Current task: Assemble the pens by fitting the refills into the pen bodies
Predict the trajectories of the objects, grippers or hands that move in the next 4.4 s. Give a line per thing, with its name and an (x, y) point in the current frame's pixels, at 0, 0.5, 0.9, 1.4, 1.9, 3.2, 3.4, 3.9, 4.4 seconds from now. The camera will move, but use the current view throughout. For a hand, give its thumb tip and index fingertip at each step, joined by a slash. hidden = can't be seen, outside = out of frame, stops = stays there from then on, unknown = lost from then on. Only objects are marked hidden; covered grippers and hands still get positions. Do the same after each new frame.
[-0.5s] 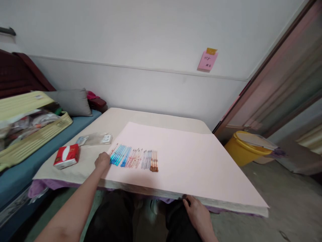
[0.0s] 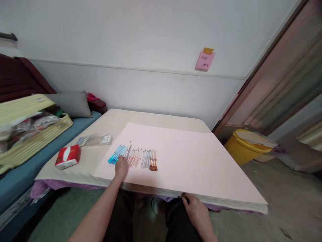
pink pen: (128, 151) (128, 155) (127, 157) stops
left hand: (124, 158)/(124, 159) (123, 162)/(123, 162) (122, 164)/(123, 163) (130, 165)/(131, 166) (116, 162)/(106, 159) (119, 187)/(118, 189) (119, 187)/(117, 191) (128, 186)/(125, 191) (150, 156)/(148, 161)
right hand: (185, 198)/(184, 199) (185, 197)/(184, 199) (185, 198)/(184, 198) (185, 197)/(184, 199) (185, 200)/(184, 200) (184, 204)/(188, 201) (184, 203)/(188, 202) (179, 200)/(182, 200) (167, 179)/(168, 181)

